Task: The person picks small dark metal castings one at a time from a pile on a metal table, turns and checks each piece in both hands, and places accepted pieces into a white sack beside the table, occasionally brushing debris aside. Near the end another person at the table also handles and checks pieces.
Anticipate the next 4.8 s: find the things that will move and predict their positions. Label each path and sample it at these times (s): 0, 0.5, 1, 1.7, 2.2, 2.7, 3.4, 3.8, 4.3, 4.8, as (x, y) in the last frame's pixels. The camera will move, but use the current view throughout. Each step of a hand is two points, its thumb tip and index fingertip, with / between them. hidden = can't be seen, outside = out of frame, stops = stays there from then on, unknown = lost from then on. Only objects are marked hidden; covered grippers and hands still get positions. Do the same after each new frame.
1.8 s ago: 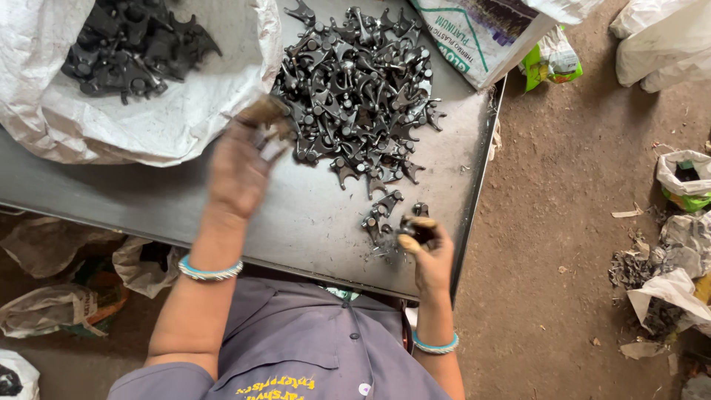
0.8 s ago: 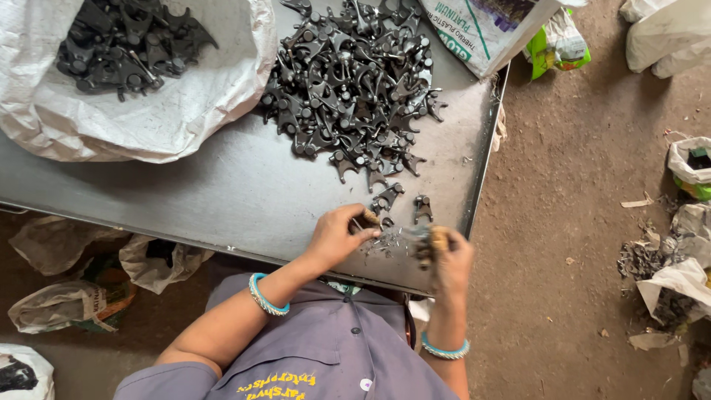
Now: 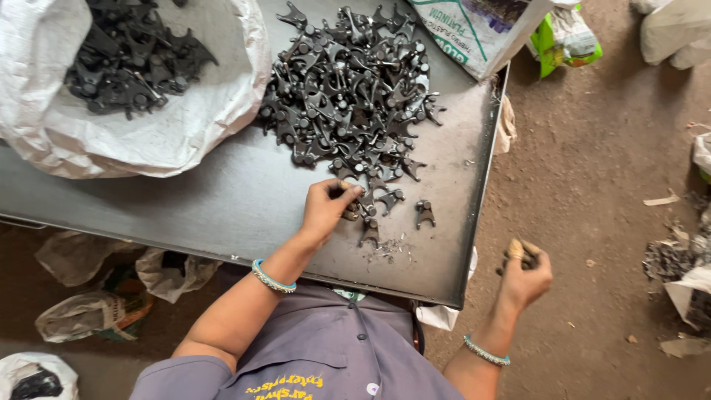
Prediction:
dark forked metal casting: (370, 231) (370, 231) (370, 231) (370, 231) (370, 231) (370, 231) hidden hidden (371, 223) (385, 231)
dark forked metal casting: (390, 200) (390, 200) (390, 200) (438, 236) (532, 271) hidden hidden hidden hidden hidden
dark forked metal casting: (424, 213) (424, 213) (424, 213) (424, 213) (424, 213) (425, 206) (382, 229) (374, 225) (318, 223) (336, 234)
dark forked metal casting: (362, 203) (368, 216) (367, 226) (329, 240) (332, 246) (335, 252) (351, 226) (337, 227) (319, 229) hidden
left hand: (364, 185)/(362, 189) (360, 197)/(364, 200) (360, 200)/(364, 189) (351, 186)/(357, 186) (356, 259)/(336, 224) (348, 246)/(340, 222) (383, 227)/(379, 223) (366, 204)/(374, 211) (333, 184)/(339, 191) (353, 200)/(365, 202)
right hand: (516, 238)/(523, 241) (377, 225)/(380, 211) (375, 228)/(392, 206) (419, 233)/(440, 220) (519, 264)/(548, 263) (409, 211)/(426, 193) (400, 226)/(405, 201) (385, 234)/(385, 216) (360, 225)/(376, 207) (400, 220)/(399, 204)

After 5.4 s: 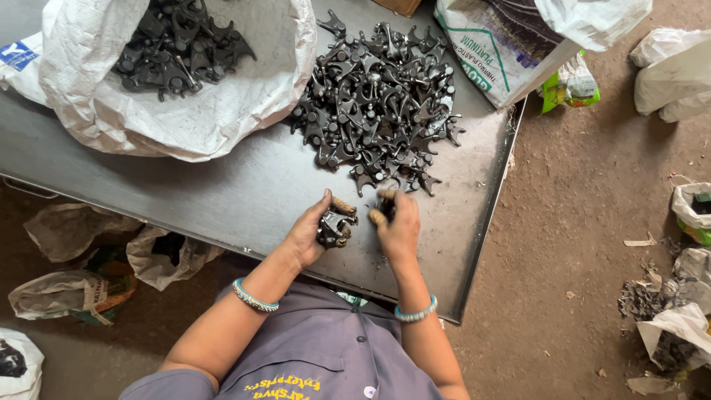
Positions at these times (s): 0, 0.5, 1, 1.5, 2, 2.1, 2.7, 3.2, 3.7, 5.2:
dark forked metal casting: (333, 226) (354, 249) (357, 255) (333, 206) hidden hidden hidden hidden hidden hidden
dark forked metal casting: (387, 206) (391, 238) (388, 233) (339, 195) hidden hidden hidden hidden hidden hidden
dark forked metal casting: hidden (403, 186) (403, 186) (404, 188) (398, 222) (394, 222) (368, 211) hidden hidden hidden
bunch of dark metal castings: hidden hidden hidden hidden hidden hidden (339, 155) (317, 143) (341, 178) (371, 189)
left hand: (331, 182)/(354, 201) (383, 225)/(379, 229) (385, 223)/(388, 234) (333, 170)/(354, 179) (271, 92)/(287, 79) (345, 172)/(346, 152) (365, 198)/(366, 195) (320, 132)/(295, 91) (326, 195)/(333, 155) (344, 200)/(335, 199)
right hand: (369, 210)/(383, 191) (409, 244)/(419, 220) (405, 229)/(396, 221) (402, 194)/(409, 175) (393, 220)/(403, 212) (408, 218)/(409, 210) (386, 215)/(383, 206) (309, 180)/(323, 128) (338, 210)/(341, 189) (399, 247)/(402, 239)

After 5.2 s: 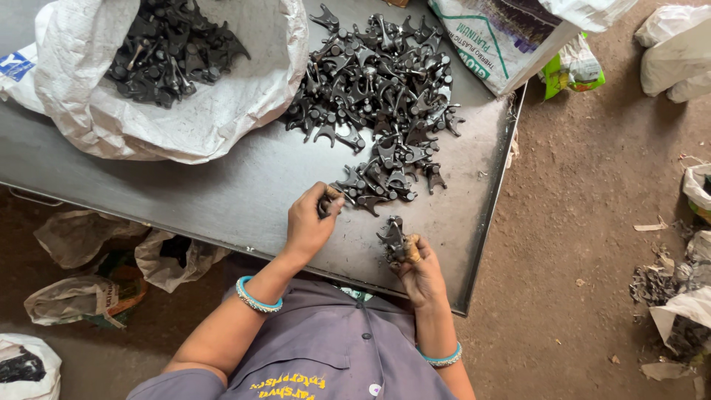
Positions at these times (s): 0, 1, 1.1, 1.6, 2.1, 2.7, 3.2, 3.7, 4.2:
dark forked metal casting: (330, 204) (354, 251) (351, 246) (338, 236) hidden hidden hidden hidden hidden
dark forked metal casting: (392, 237) (379, 234) (359, 235) (343, 229) (352, 228) (340, 241) hidden hidden hidden
dark forked metal casting: hidden (394, 224) (394, 224) (401, 229) (397, 238) (346, 235) (355, 240) stops
dark forked metal casting: hidden hidden hidden hidden hidden (412, 222) (415, 231) (368, 226) (368, 223)
dark forked metal casting: hidden hidden hidden hidden hidden hidden hidden (409, 201) (402, 226)
left hand: (345, 198)/(336, 197) (366, 205)/(379, 214) (351, 194)/(376, 218) (343, 196)/(358, 207) (370, 207)/(383, 213) (348, 194)/(370, 216) (363, 203)/(382, 214) (360, 201)/(379, 210) (355, 194)/(383, 219)
right hand: (403, 242)/(406, 234) (387, 252)/(396, 239) (386, 242)/(399, 232) (401, 233)/(411, 215) (406, 237)/(408, 216) (401, 225)/(426, 210) (423, 231)/(423, 223) (394, 197)/(405, 183) (393, 243)/(405, 230)

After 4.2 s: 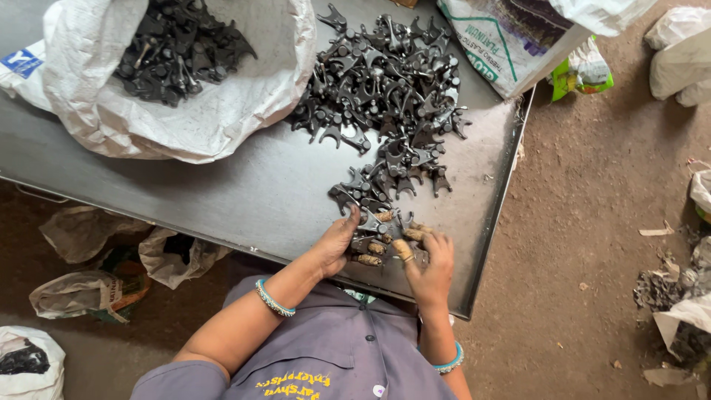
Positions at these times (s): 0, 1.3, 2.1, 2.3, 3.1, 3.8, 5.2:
dark forked metal casting: (407, 228) (523, 278) hidden hidden hidden hidden hidden
dark forked metal casting: hidden (403, 226) (412, 247) (405, 244) (322, 186) (326, 181) (329, 211)
dark forked metal casting: hidden hidden hidden hidden (403, 238) (405, 246) (333, 221)
left hand: (360, 195)/(388, 220) (336, 192)/(334, 161) (392, 241)/(394, 217) (402, 243)/(401, 226) (314, 159)/(321, 168) (325, 184)/(313, 183) (353, 205)/(342, 172)
right hand: (397, 244)/(409, 232) (504, 255)/(516, 259) (428, 241)/(429, 228) (424, 242)/(418, 231) (386, 247)/(403, 229) (417, 254)/(425, 228) (389, 252)/(401, 245)

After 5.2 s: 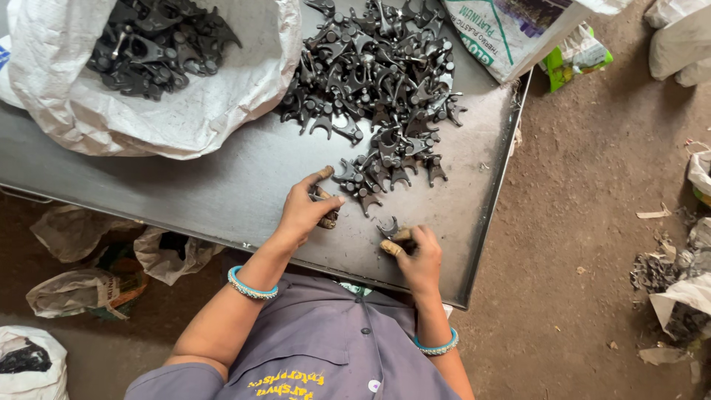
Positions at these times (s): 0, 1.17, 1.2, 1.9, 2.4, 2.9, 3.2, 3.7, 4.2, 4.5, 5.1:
dark forked metal casting: (328, 213) (330, 206) (322, 197) hidden hidden hidden hidden hidden hidden hidden hidden
dark forked metal casting: (392, 231) (341, 195) (333, 185) hidden hidden hidden hidden hidden hidden hidden hidden
dark forked metal casting: hidden (379, 202) (379, 202) (390, 230) (379, 222) (328, 191) (331, 186) (334, 197) (345, 213) hidden hidden
dark forked metal casting: hidden hidden hidden hidden hidden (382, 198) (387, 221) (395, 225) (398, 227) (350, 219) (315, 183)
dark forked metal casting: hidden hidden hidden (353, 182) (353, 182) (353, 182) (352, 184) (355, 194) (375, 209) (369, 216) (357, 229)
left hand: (347, 197)/(336, 162) (327, 158)/(348, 175) (317, 150)/(341, 165) (364, 213)/(365, 191) (380, 220)/(376, 206) (354, 182)/(355, 178) (351, 198)/(345, 168) (356, 209)/(347, 188) (373, 204)/(365, 213) (343, 177)/(366, 199) (342, 178)/(345, 154)
right hand: (386, 242)/(398, 236) (372, 212)/(384, 197) (367, 212)/(381, 193) (402, 237)/(406, 211) (397, 231)/(400, 211) (372, 203)/(376, 183) (380, 231)/(389, 214) (403, 221)/(408, 217) (419, 223)/(415, 223) (362, 230)/(376, 217) (349, 240)/(357, 218)

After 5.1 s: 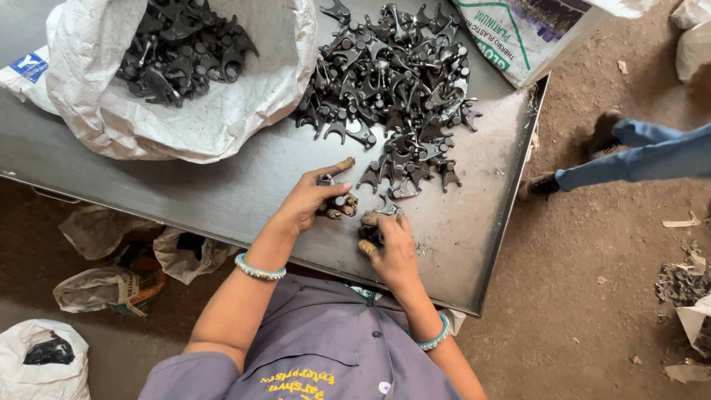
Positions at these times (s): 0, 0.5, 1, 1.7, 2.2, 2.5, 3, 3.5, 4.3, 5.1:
dark forked metal casting: (329, 187) (348, 201) hidden hidden hidden hidden hidden hidden hidden hidden
dark forked metal casting: (370, 232) (394, 236) (373, 228) (355, 218) (301, 154) hidden hidden hidden hidden hidden
dark forked metal casting: (388, 207) (388, 207) (392, 214) (398, 224) (434, 247) (467, 256) (513, 303) hidden hidden hidden
dark forked metal casting: hidden hidden hidden hidden (401, 190) (401, 190) (401, 190) (401, 190) (401, 190) (399, 227)
left hand: (356, 182)/(359, 158) (374, 201)/(376, 179) (371, 193)/(388, 207) (375, 207)/(378, 197) (299, 111)/(314, 106) (139, 14)/outside (371, 187)/(367, 163) (375, 204)/(361, 171) (384, 200)/(374, 160) (382, 214)/(386, 184)
right hand: (362, 244)/(370, 222) (389, 249)/(403, 232) (389, 236)/(400, 220) (402, 234)/(416, 221) (442, 245)/(444, 236) (461, 260)/(469, 248) (518, 281)/(526, 286) (511, 282)/(523, 283) (388, 216)/(408, 194) (393, 236)/(417, 229)

